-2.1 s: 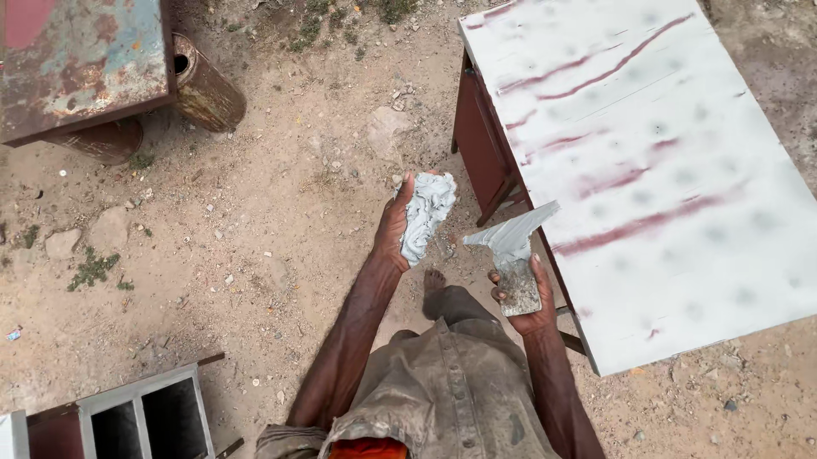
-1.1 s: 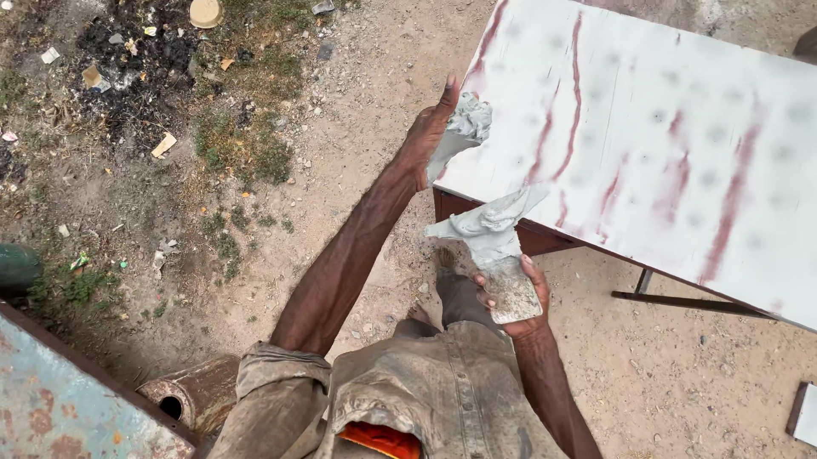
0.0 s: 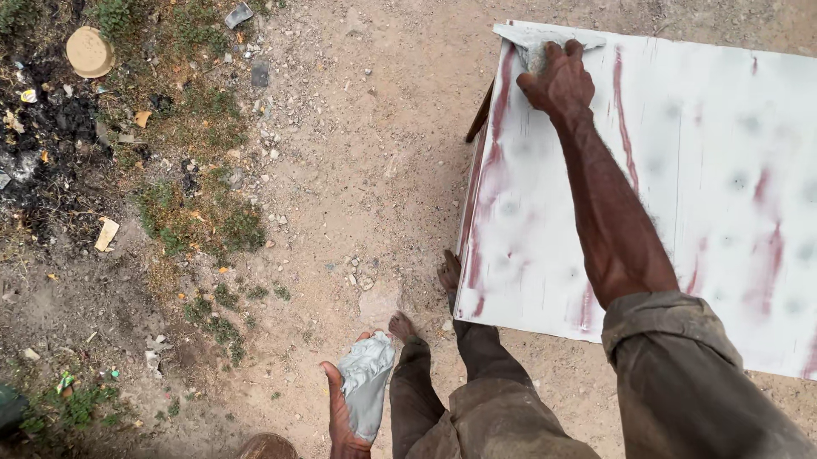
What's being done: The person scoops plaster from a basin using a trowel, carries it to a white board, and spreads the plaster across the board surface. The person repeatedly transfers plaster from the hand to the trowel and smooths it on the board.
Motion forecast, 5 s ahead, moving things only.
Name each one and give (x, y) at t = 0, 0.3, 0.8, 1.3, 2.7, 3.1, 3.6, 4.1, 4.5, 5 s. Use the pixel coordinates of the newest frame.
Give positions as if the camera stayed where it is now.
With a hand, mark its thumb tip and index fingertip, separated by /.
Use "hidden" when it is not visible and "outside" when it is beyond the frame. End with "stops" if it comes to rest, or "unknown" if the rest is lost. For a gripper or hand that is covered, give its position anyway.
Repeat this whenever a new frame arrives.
T-shaped metal trowel: (539, 46) (534, 45) (529, 60) (502, 190) (472, 354) (589, 159) (578, 60) (570, 64) (544, 196) (486, 289)
lump of grey plaster: (366, 380) (374, 367) (372, 366) (335, 370) (481, 296) (424, 265) (405, 349) (405, 349) (379, 356) (322, 398)
left hand: (322, 363)/(367, 336) (335, 347)/(378, 325) (329, 349)/(373, 324) (293, 352)/(347, 322) (455, 260)/(521, 240) (394, 226)/(446, 207) (370, 327)/(410, 305) (367, 326)/(408, 302) (343, 333)/(392, 301) (269, 389)/(333, 338)
right hand: (531, 86)/(554, 49) (529, 84)/(552, 45) (522, 95)/(545, 62) (482, 222)/(511, 188) (474, 401)/(481, 330) (590, 196)/(591, 162) (564, 101)/(593, 63) (553, 105)/(580, 73) (528, 230)/(555, 194) (457, 315)/(491, 288)

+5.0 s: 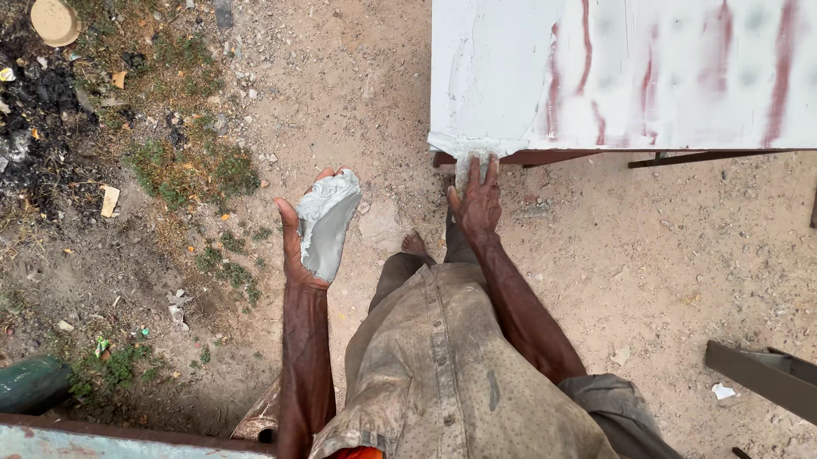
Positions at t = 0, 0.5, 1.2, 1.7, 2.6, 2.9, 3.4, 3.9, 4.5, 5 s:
T-shaped metal trowel: (475, 153) (487, 148) (590, 110) (606, 110) (554, 86) (608, 57) (648, 73) (591, 74) outside outside
lump of grey plaster: (327, 222) (370, 148) (605, 23) (582, 87) (529, 75) (490, 37) (528, 44) outside (457, 219) (467, 218)
left hand: (275, 203)/(330, 174) (312, 121)/(377, 85) outside outside (480, 41)/(531, 22) outside outside outside (426, 185)/(449, 181) (438, 185)/(463, 180)
right hand: (451, 187)/(480, 150) (488, 179)/(494, 144) (626, 115)/(567, 95) (647, 114)/(591, 90) (565, 148)/(567, 82) (611, 96)/(614, 41) (668, 84)/(642, 67) (613, 86)/(589, 64) outside outside

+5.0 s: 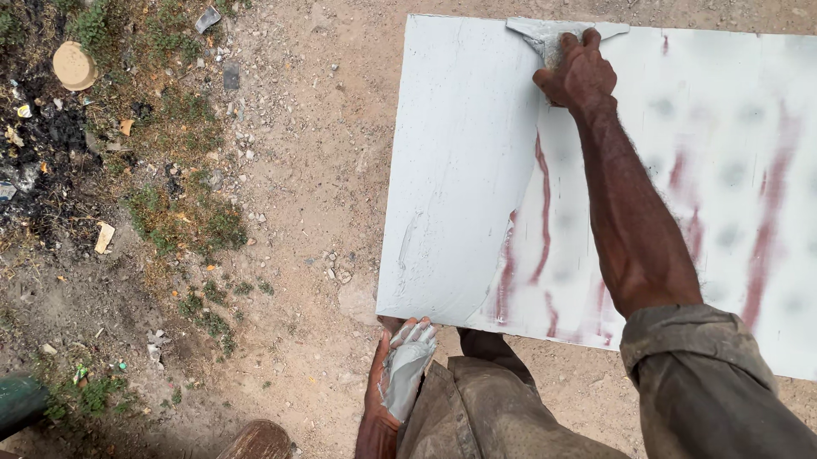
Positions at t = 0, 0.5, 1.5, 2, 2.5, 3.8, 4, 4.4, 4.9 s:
T-shaped metal trowel: (559, 38) (546, 166) (460, 321) (502, 400) (614, 75) (577, 229) (533, 286) (449, 324) (382, 354)
lump of grey plaster: (407, 371) (385, 358) (356, 352) (471, 365) (399, 357) (392, 386) (362, 398) (358, 349) (360, 331)
left hand: (381, 333)/(414, 320) (360, 317)/(399, 302) (336, 324)/(375, 295) (484, 297)/(553, 306) (384, 320)/(411, 296) (382, 354)/(416, 322) (350, 370)/(387, 339) (346, 316)/(375, 299) (291, 297)/(357, 253)
right hand: (548, 80)/(571, 37) (537, 207)/(559, 165) (442, 355)/(475, 320) (561, 415)/(490, 377) (601, 119)/(631, 73) (555, 264)/(589, 228) (507, 318)/(545, 293) (434, 362)/(471, 323) (392, 402)/(387, 352)

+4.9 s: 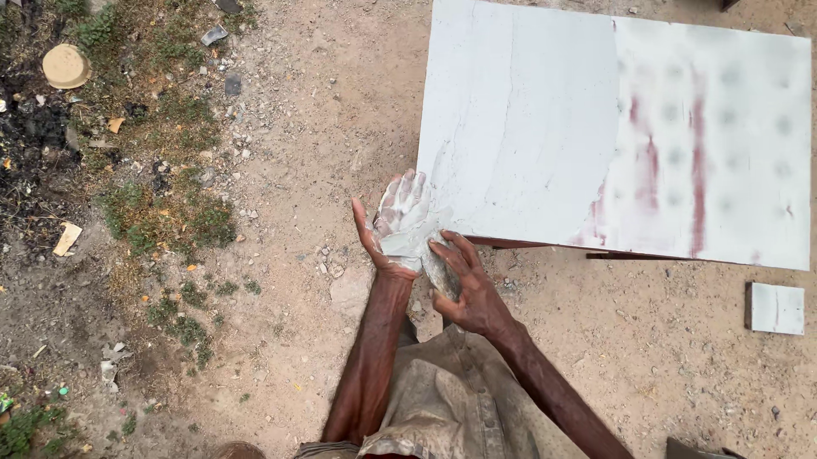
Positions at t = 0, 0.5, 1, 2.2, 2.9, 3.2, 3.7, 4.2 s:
T-shaped metal trowel: (428, 249) (470, 215) (475, 57) (462, 106) (436, 248) (429, 247) (535, 161) (600, 64)
lump of grey plaster: (403, 238) (438, 188) (377, 288) (373, 334) (379, 287) (414, 230) (431, 194) (417, 218)
left hand: (348, 199)/(399, 172) (429, 134)/(473, 130) (356, 256)/(378, 246) (350, 306)/(370, 290) (350, 246)/(384, 245) (378, 201)/(442, 185) (380, 158)/(427, 141) (359, 182)/(405, 166)
right hand: (436, 296)/(434, 243) (489, 210)/(454, 202) (476, 78)/(484, 50) (459, 125)/(472, 102) (434, 290)/(451, 245) (442, 301)/(436, 245) (551, 184)/(521, 163) (629, 92)/(618, 58)

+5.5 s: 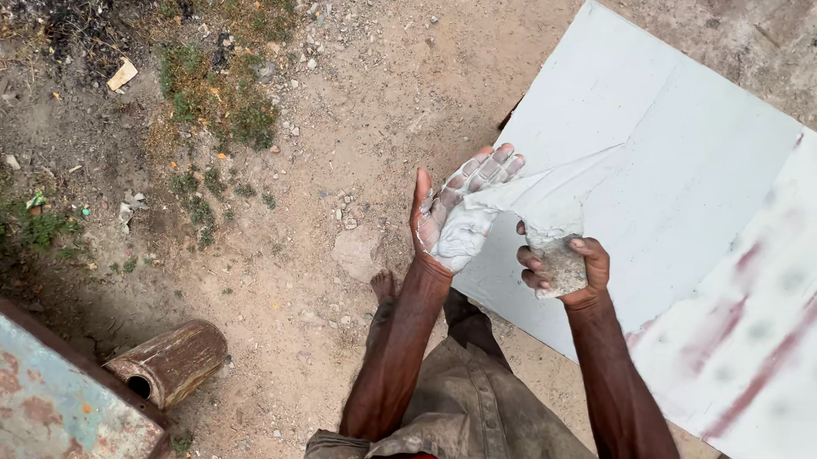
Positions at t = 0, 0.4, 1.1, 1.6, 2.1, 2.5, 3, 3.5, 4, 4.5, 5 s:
T-shaped metal trowel: (551, 219) (587, 246) (530, 216) (638, 6) (618, 50) (468, 297) (390, 323) (495, 308) (648, 190) (611, 43) (611, 41)
lump of grey plaster: (462, 233) (414, 251) (407, 238) (360, 347) (365, 345) (333, 338) (382, 286) (377, 296) (356, 292) (341, 329) (342, 330)
left hand: (415, 165)/(487, 148) (367, 197)/(443, 181) (330, 206)/(407, 156) (316, 319)/(352, 294) (323, 320)/(361, 293) (288, 310)/(329, 281) (345, 266)/(399, 242) (335, 247)/(400, 233) (311, 239)/(370, 232) (302, 290)/(347, 282) (307, 290)/(349, 282)
right hand: (579, 240)/(527, 223) (610, 279)/(565, 246) (534, 256)/(533, 212) (651, 18)/(640, 11) (625, 60)/(619, 48) (480, 313)/(474, 285) (413, 371)/(416, 326) (500, 343)/(482, 322) (648, 210)/(652, 177) (592, 69)/(624, 50) (589, 69)/(622, 44)

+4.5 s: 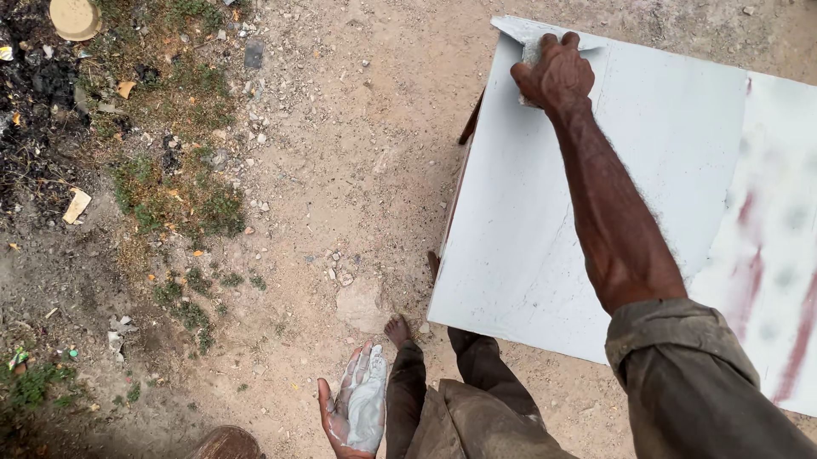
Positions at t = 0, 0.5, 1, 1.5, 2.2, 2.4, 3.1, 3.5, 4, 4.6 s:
T-shaped metal trowel: (536, 43) (535, 42) (537, 48) (526, 194) (480, 313) (543, 221) (537, 44) (539, 42) (524, 111) (463, 335)
lump of grey plaster: (366, 405) (368, 407) (368, 406) (397, 318) (431, 278) (393, 283) (369, 403) (365, 404) (365, 388) (362, 380)
left hand: (314, 379)/(358, 351) (319, 377)/(360, 351) (317, 375)/(360, 347) (360, 282)/(395, 257) (365, 241)/(426, 201) (331, 254)/(390, 217) (323, 379)/(360, 351) (320, 379)/(358, 353) (322, 361)/(361, 333) (328, 348)/(367, 328)
right hand: (527, 73)/(551, 46) (524, 72)/(546, 41) (527, 72)/(548, 39) (517, 219)/(535, 184) (489, 361)/(485, 300) (535, 254)/(550, 211) (528, 71)/(550, 42) (531, 70)/(554, 40) (520, 133)/(539, 111) (459, 357)/(481, 329)

